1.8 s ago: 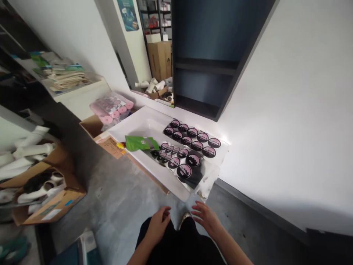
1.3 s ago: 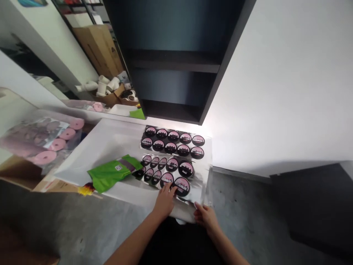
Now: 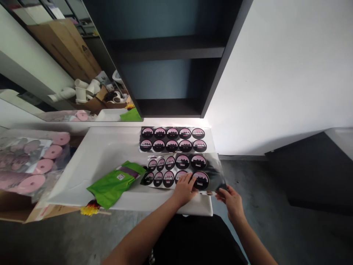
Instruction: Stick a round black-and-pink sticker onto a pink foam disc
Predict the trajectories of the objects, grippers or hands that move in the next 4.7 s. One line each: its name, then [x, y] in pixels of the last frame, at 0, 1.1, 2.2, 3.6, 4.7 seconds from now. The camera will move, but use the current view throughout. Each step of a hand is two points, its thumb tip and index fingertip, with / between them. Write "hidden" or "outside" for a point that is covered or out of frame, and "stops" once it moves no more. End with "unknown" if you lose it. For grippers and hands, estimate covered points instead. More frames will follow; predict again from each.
stack of black-and-pink sticker sheets: [182, 172] [182, 174] [178, 167] [187, 159] [189, 160]
left hand: [197, 193]/[197, 177] [195, 190]/[198, 183] [197, 180]/[206, 174] [198, 171]/[210, 169] [200, 173]/[209, 164]
right hand: [219, 188]/[220, 187] [224, 185]/[223, 189] [212, 184]/[223, 183] [206, 181]/[214, 176] [211, 181]/[219, 176]

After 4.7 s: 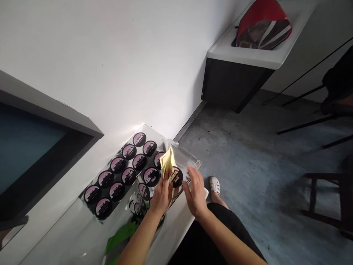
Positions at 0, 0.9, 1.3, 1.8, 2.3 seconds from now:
left hand: [172, 183]/[167, 170] [173, 185]/[174, 171] [173, 185]/[174, 173] [174, 185]/[175, 174] [172, 184]/[170, 173]
right hand: [183, 181]/[185, 168] [183, 178]/[186, 166] [184, 176]/[191, 164] stops

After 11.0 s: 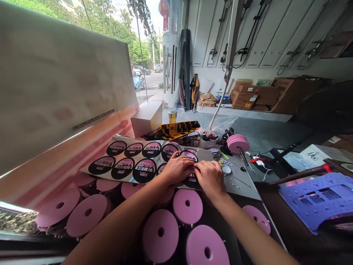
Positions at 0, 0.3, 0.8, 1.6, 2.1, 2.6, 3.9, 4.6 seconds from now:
round black-and-pink sticker: [192, 178] [192, 178] [192, 178] [305, 212] [348, 243] outside outside outside
pink foam disc: [256, 219] [256, 219] [256, 219] [256, 219] [255, 209] outside outside outside
left hand: [192, 170]/[197, 166] [188, 168]/[197, 165] [188, 168]/[197, 165] [215, 168]/[223, 163] [260, 210]/[249, 198] outside/[297, 251] outside outside
right hand: [196, 167]/[194, 167] [197, 168]/[193, 167] [196, 167]/[193, 169] [329, 222]/[332, 219] outside outside outside outside

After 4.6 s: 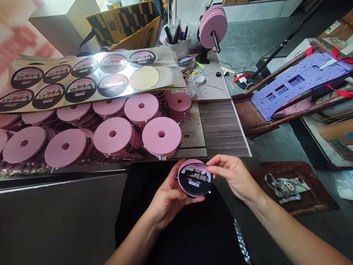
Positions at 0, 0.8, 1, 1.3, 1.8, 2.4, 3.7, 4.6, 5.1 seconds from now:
round black-and-pink sticker: [195, 180] [196, 179] [196, 179] [195, 179] [195, 179] [195, 179] [193, 170] [214, 110] [210, 111]
pink foam disc: [194, 177] [194, 177] [195, 177] [194, 177] [194, 177] [194, 177] [193, 170] [214, 111] [210, 112]
left hand: [189, 198]/[186, 161] [191, 194]/[186, 160] [190, 194]/[186, 160] [190, 194]/[186, 161] [190, 193]/[186, 160] [191, 193]/[186, 161] [190, 169]/[185, 157] unknown
right hand: [206, 168]/[207, 167] [207, 168]/[208, 166] [206, 168]/[208, 167] [206, 168]/[208, 167] [206, 168]/[208, 167] [206, 169]/[207, 168] [197, 171]/[197, 155] [219, 109]/[218, 109] [223, 112]/[222, 109]

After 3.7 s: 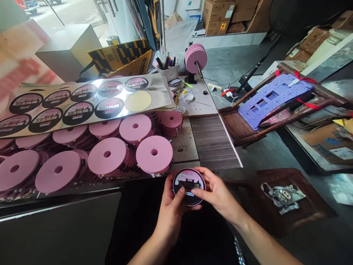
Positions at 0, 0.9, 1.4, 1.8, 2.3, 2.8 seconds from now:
stack of black-and-pink sticker sheets: [82, 102] [82, 102] [82, 102] [82, 102] [81, 113] [96, 114]
round black-and-pink sticker: [189, 187] [205, 126] [202, 127] [190, 133] stops
pink foam disc: [189, 187] [205, 126] [202, 127] [190, 133] stops
right hand: [192, 189]/[192, 171] [210, 125]/[209, 124] [214, 127]/[213, 124] [181, 111]/[181, 108] [154, 95]/[161, 84] [173, 106]/[174, 95]

